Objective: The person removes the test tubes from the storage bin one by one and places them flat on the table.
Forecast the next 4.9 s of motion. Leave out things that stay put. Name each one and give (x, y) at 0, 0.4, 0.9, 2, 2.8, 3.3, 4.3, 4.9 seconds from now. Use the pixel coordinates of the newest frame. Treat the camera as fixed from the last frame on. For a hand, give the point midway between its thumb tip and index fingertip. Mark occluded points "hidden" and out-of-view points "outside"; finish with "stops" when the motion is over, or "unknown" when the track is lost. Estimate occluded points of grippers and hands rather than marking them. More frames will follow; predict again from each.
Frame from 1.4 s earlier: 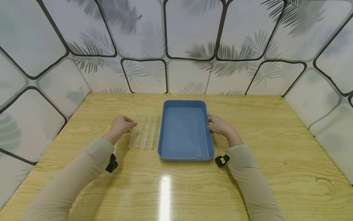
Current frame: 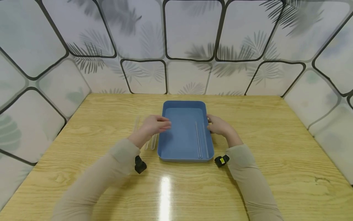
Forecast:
left hand: (170, 122) (182, 127) (191, 132) (198, 136) (201, 136) (201, 137) (203, 139) (203, 139)

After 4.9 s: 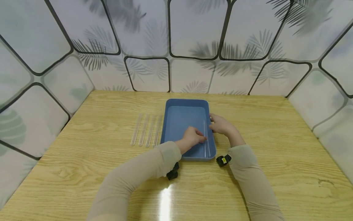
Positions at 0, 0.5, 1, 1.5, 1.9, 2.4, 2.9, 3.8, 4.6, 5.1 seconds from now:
clear glass test tube: (206, 139) (205, 139) (205, 137) (203, 134) (199, 133) (190, 132) (177, 132) (165, 132) (149, 132) (139, 131)
left hand: (205, 139) (205, 138) (205, 135) (203, 131) (199, 129) (191, 128) (178, 128) (166, 128) (148, 128) (140, 127)

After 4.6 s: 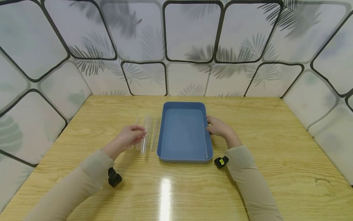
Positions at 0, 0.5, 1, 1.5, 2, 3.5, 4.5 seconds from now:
clear glass test tube: (146, 135) (137, 134) (129, 134) (125, 132) stops
left hand: (146, 131) (137, 131) (130, 129) (127, 129) (126, 130) stops

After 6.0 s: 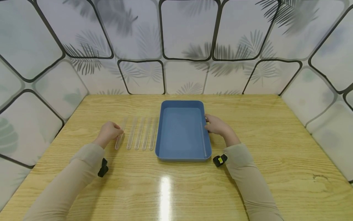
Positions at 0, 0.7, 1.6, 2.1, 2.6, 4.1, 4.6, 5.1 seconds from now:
left hand: (121, 131) (121, 131) (120, 128) (128, 125) (145, 122) (186, 128) (196, 134) (199, 135)

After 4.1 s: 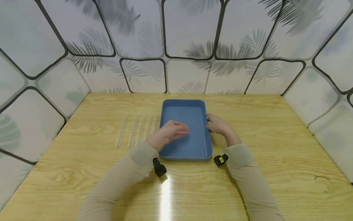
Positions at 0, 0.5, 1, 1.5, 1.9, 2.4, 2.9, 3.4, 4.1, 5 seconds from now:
clear glass test tube: (205, 139) (205, 139) (205, 139) (205, 139) (205, 139) (205, 139) (205, 139) (204, 139) (200, 137) (188, 133)
left hand: (187, 127) (198, 133) (200, 135) (201, 135) (203, 136) (205, 138) (206, 140) (205, 140) (201, 135) (189, 130)

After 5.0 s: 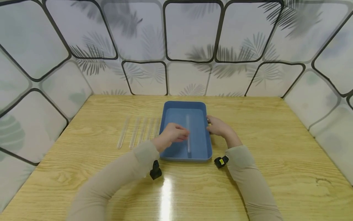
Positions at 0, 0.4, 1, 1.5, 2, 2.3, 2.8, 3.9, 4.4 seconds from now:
clear glass test tube: (189, 134) (177, 133) (156, 132) (142, 133) (128, 132) (121, 131) (112, 127) (114, 130) (113, 131)
left hand: (189, 132) (177, 131) (156, 129) (142, 129) (127, 129) (121, 129) (113, 125) (115, 130) (115, 132)

